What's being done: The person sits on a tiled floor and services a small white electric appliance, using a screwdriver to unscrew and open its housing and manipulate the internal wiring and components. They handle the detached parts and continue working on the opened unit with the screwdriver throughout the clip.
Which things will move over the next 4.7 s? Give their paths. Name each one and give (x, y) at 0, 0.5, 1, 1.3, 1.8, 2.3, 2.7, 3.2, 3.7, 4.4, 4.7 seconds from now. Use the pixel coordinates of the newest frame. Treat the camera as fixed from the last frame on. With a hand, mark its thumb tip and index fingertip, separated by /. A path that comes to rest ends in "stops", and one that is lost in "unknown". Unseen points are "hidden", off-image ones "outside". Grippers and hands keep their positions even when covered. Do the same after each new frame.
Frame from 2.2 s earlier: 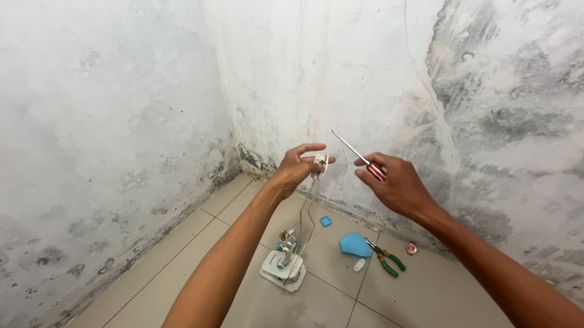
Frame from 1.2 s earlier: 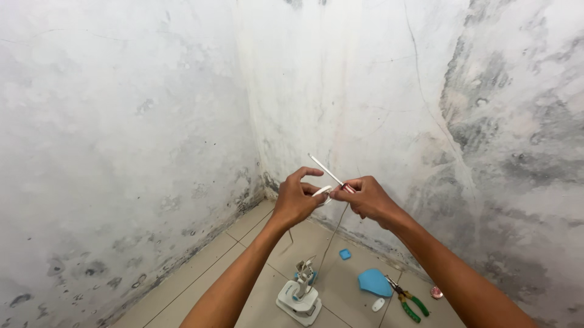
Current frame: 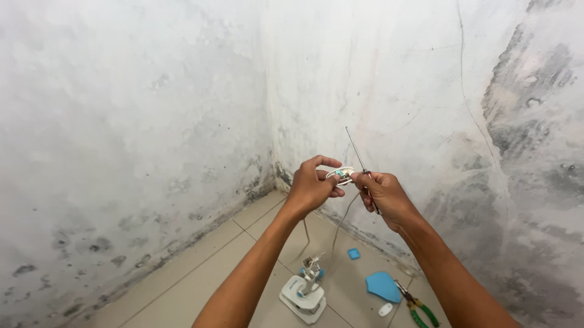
red-handled screwdriver: (364, 169) (373, 173) (383, 175) (382, 174) (375, 181) (377, 179) (380, 176) (382, 175) (381, 174) (376, 178) (374, 177)
white inline switch with cord: (341, 175) (352, 177) (358, 177) (357, 175) (351, 177) (352, 178) (355, 179) (356, 180) (360, 182) (352, 179) (352, 181)
left hand: (337, 176)/(338, 166) (346, 178)/(347, 169) (345, 178)/(348, 163) (342, 175)/(340, 166) (338, 178)/(338, 168) (351, 186)/(345, 173) (353, 190)/(349, 173) (352, 190)/(351, 174) (357, 178)/(357, 182) (353, 180)/(351, 175) (355, 182)/(351, 177)
right hand: (355, 174)/(360, 189) (365, 177)/(368, 190) (371, 179)/(376, 191) (370, 178)/(372, 189) (368, 185)/(363, 183) (366, 184)/(363, 185) (369, 179)/(367, 185) (370, 178)/(367, 182) (369, 176)/(365, 181) (361, 182)/(363, 185) (361, 183)/(363, 186)

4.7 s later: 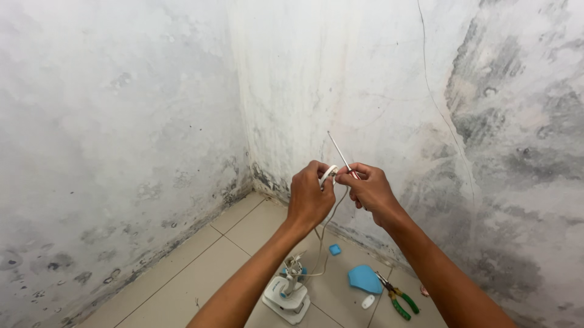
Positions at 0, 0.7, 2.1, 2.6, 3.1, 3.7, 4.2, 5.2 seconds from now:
left hand: (331, 176)/(327, 170) (328, 177)/(330, 166) (323, 180)/(332, 171) (328, 179)/(332, 169) (328, 179)/(332, 166) (327, 182)/(332, 167) (320, 178)/(320, 167) (321, 177)/(319, 181)

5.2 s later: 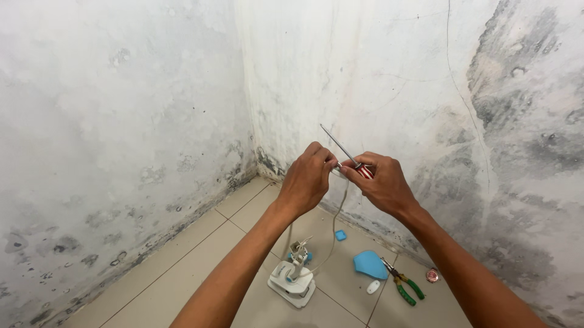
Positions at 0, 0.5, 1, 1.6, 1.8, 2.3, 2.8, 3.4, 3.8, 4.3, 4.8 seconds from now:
red-handled screwdriver: (354, 161) (357, 161) (356, 169) (364, 155) (362, 155) (369, 150) (364, 152) (356, 160) (353, 163) (350, 168) (344, 172)
white inline switch with cord: (337, 169) (342, 181) (343, 185) (345, 165) (346, 167) (347, 162) (342, 164) (337, 168) (336, 171) (334, 170) (330, 180)
left hand: (332, 161)/(329, 165) (335, 169)/(333, 167) (341, 171)/(338, 172) (339, 161)/(343, 157) (341, 161)/(344, 153) (337, 163)/(347, 148) (332, 162)/(342, 148) (347, 164)/(337, 162) (341, 167)/(334, 158) (339, 173)/(335, 160) (329, 179)/(331, 167)
right hand: (343, 168)/(343, 169) (350, 169)/(347, 179) (350, 179)/(352, 187) (355, 161)/(352, 171) (353, 160)/(354, 174) (361, 154)/(355, 162) (355, 157)/(353, 168) (347, 166)/(346, 174) (342, 168)/(342, 178) (342, 174)/(340, 181) (337, 178)/(337, 190)

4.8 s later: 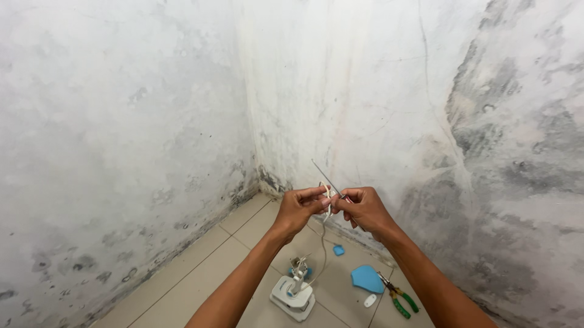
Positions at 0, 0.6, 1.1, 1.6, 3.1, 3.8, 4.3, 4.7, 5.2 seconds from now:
red-handled screwdriver: (340, 194) (343, 195) (351, 197) (360, 197) (356, 202) (352, 200) (356, 190) (359, 182) (366, 185)
white inline switch with cord: (328, 200) (329, 204) (336, 207) (344, 205) (345, 215) (342, 212) (344, 203) (347, 196) (349, 199)
left hand: (327, 200)/(329, 188) (321, 201)/(324, 192) (328, 202)/(332, 194) (347, 218)/(342, 206) (344, 209)/(342, 205) (339, 205)/(335, 206) (341, 195)/(336, 195) (340, 188)/(336, 191) (346, 190)/(344, 192)
right hand: (334, 199)/(334, 210) (338, 200)/(335, 205) (347, 201)/(343, 205) (353, 199)/(349, 204) (352, 211)/(353, 209) (345, 206)/(346, 205) (345, 190)/(347, 194) (346, 185)/(343, 189) (350, 190)/(352, 190)

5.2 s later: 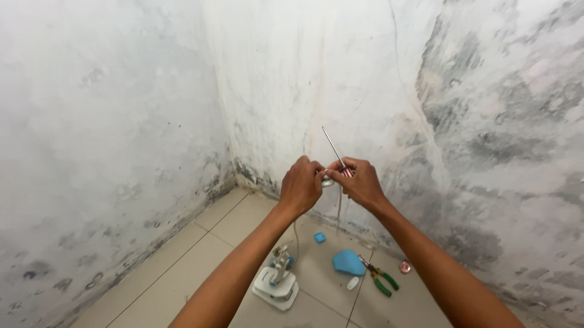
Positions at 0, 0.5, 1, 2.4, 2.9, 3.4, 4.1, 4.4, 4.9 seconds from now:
red-handled screwdriver: (343, 165) (332, 172) (329, 169) (339, 162) (337, 161) (342, 169) (346, 171) (340, 179) (339, 184)
white inline switch with cord: (327, 180) (319, 186) (320, 187) (329, 173) (318, 179) (317, 180) (324, 185) (324, 193) (325, 199)
left hand: (323, 172)/(321, 174) (317, 177)/(313, 177) (317, 179)/(315, 180) (330, 170)/(323, 173) (316, 172)/(312, 172) (319, 174)/(317, 171) (325, 177)/(323, 180) (325, 193)/(324, 191) (332, 201)/(323, 199)
right hand: (327, 171)/(330, 172) (321, 179)/(325, 180) (320, 179)/(325, 183) (331, 162)/(333, 174) (325, 171)/(326, 175) (327, 175)/(325, 178) (335, 180)/(336, 184) (333, 191)/(338, 191) (333, 197)/(340, 198)

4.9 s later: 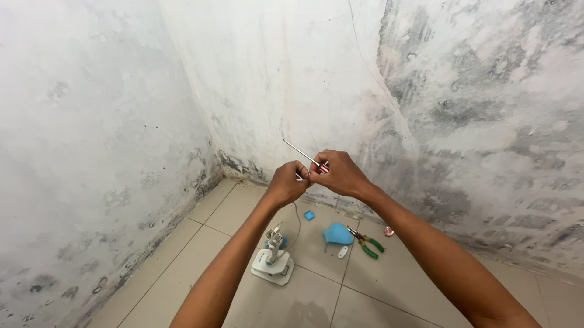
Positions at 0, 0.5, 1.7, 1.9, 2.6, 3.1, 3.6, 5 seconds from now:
red-handled screwdriver: (317, 163) (343, 161) (339, 158) (340, 156) (341, 157) (339, 159) (336, 165) (332, 172)
white inline switch with cord: (306, 179) (307, 175) (319, 168) (321, 167) (321, 170) (318, 170) (316, 163) (325, 168)
left hand: (313, 179)/(304, 179) (304, 170)/(302, 170) (313, 172)/(309, 169) (313, 172)/(309, 167) (314, 173)/(311, 168) (313, 174)/(306, 164) (318, 168)/(308, 157) (320, 168)/(318, 165)
right hand: (312, 176)/(319, 176) (331, 168)/(329, 166) (326, 167)/(323, 160) (326, 164)/(325, 158) (326, 165)/(324, 156) (323, 169)/(321, 158) (323, 162)/(317, 150) (330, 152)/(323, 174)

